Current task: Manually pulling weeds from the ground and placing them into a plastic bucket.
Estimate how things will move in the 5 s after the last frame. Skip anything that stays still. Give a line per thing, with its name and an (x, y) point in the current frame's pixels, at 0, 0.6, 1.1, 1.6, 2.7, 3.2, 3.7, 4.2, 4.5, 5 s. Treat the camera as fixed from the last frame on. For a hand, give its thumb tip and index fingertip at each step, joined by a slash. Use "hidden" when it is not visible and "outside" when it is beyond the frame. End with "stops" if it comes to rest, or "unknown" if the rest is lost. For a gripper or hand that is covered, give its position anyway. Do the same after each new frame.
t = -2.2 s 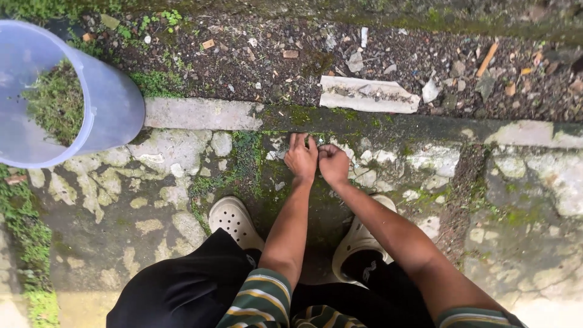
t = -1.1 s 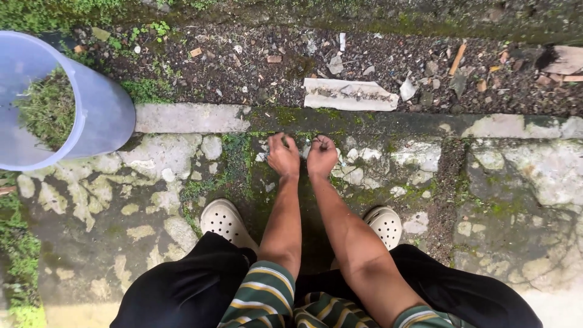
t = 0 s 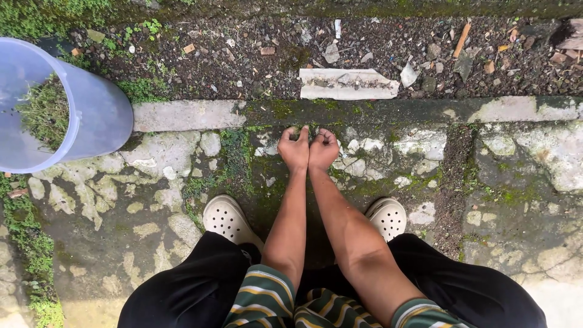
left hand: (305, 129)/(299, 129) (296, 130)/(295, 132) (288, 137)/(283, 132) (288, 137)/(283, 131) (288, 138)/(283, 132) (278, 134)/(277, 130) (278, 133)/(274, 130) (294, 134)/(291, 132) (280, 138)/(282, 133) (271, 146)/(268, 134)
right hand: (322, 135)/(321, 130) (319, 133)/(320, 129) (305, 130)/(307, 130) (310, 133)/(312, 133) (308, 130)/(309, 132) (294, 135)/(299, 131) (289, 136)/(292, 134) (303, 139)/(305, 133) (294, 152)/(302, 131) (285, 152)/(292, 129)

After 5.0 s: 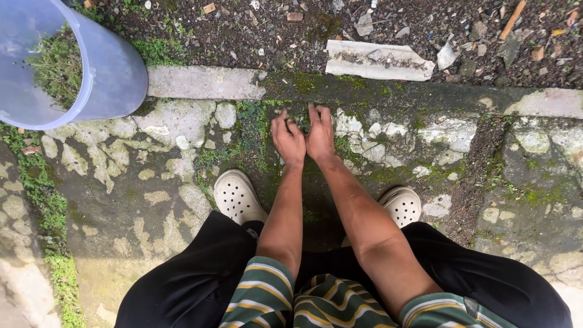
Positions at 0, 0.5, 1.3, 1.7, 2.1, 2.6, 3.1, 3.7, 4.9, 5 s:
small tuft of weeds: hidden hidden hidden hidden hidden hidden hidden (261, 119) (271, 113) (271, 113)
left hand: (288, 122)/(286, 109) (283, 126)/(283, 117) (277, 116)/(284, 114) (288, 132)/(284, 118) (288, 128)/(292, 125) (78, 61)/(92, 57) outside (258, 106)/(258, 108) (264, 105)/(265, 105) (263, 103)/(263, 103)
right hand: (301, 130)/(311, 106) (299, 134)/(308, 112) (292, 131)/(292, 128) (309, 120)/(311, 115) (305, 119)/(305, 115) (129, 70)/(124, 58) (88, 100)/(93, 101) (276, 109)/(274, 108) stops

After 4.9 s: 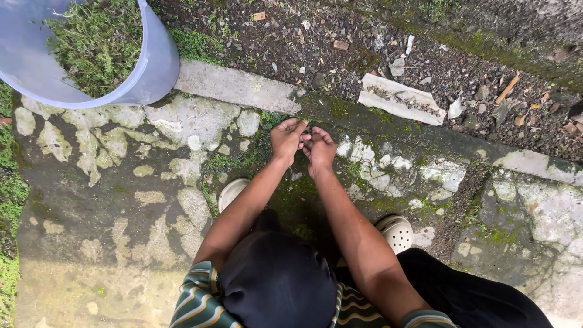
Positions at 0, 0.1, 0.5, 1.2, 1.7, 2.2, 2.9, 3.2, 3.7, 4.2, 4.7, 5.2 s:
small tuft of weeds: (307, 133) (307, 133) (302, 133) (298, 131) (287, 128) (287, 130) (286, 129) (285, 130) (291, 131) (297, 131) (294, 132) (293, 128)
left hand: (304, 124)/(301, 123) (303, 122)/(300, 122) (295, 125)/(295, 123) (298, 124)/(289, 120) (294, 120)/(292, 118) (294, 124)/(294, 122) (292, 121)/(295, 119) (293, 123)/(294, 120) (300, 124)/(302, 122) (299, 121)/(301, 123) (294, 125)/(293, 123) (294, 122)/(296, 125)

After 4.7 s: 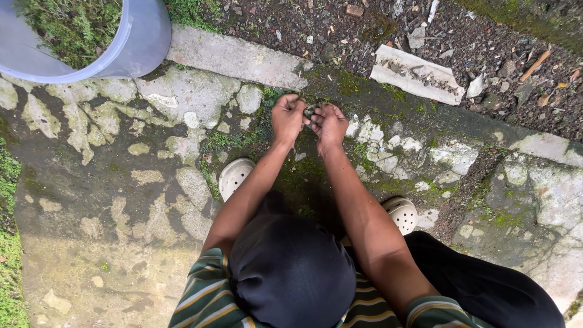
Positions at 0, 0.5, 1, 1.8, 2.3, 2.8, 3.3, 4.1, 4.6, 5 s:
small tuft of weeds: (302, 109) (301, 104) (291, 104) (291, 104) (307, 104) (294, 109) (279, 106) (279, 98) (283, 98) (287, 93)
left hand: (302, 102)/(302, 99) (302, 98)/(305, 101) (298, 98)/(297, 96) (303, 99)/(302, 95) (305, 99)/(305, 96) (304, 103)/(306, 99) (286, 100)/(287, 95) (285, 99)/(283, 97) (286, 109)/(291, 101) (283, 102)/(286, 101)
right hand: (324, 104)/(322, 106) (324, 105)/(322, 106) (310, 104)/(315, 98) (309, 104)/(310, 103) (328, 99)/(327, 100) (336, 103)/(335, 102) (312, 103)/(315, 96) (310, 109)/(317, 101) (311, 107)/(313, 108) (311, 109)/(313, 109)

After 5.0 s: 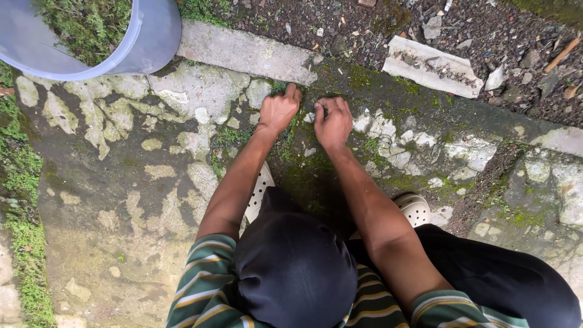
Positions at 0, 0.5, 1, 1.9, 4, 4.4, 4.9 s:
pile of pulled green weeds: (86, 25) (86, 25) (86, 25) (86, 25) (86, 25) (86, 25) outside
small tuft of weeds: (293, 90) (230, 84) hidden hidden hidden hidden hidden
left hand: (290, 99)/(292, 99) (225, 84)/(235, 81) unknown
right hand: (318, 106)/(320, 107) (319, 103)/(320, 104) (305, 105)/(303, 103) (285, 108)/(284, 106) outside/(172, 17) (261, 87)/(256, 90) (65, 41)/outside

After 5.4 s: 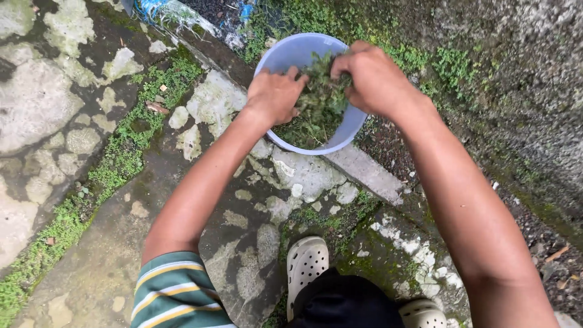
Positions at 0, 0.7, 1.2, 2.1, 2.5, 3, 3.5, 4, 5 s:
left hand: (296, 114)/(306, 75) (400, 164)/(396, 166) (375, 208)/(380, 205) (365, 200)/(366, 194) (370, 204)/(373, 197) (367, 206)/(369, 200) (361, 211)/(368, 207) (370, 210)/(373, 211) (352, 217)/(355, 212)
right hand: (361, 92)/(335, 78) (402, 201)/(400, 198) (367, 203)/(371, 198) (378, 208)/(382, 208) (372, 208)/(377, 204) (377, 219)/(381, 215) (376, 225)/(383, 219) (387, 235)/(390, 229) (379, 213)/(377, 211)

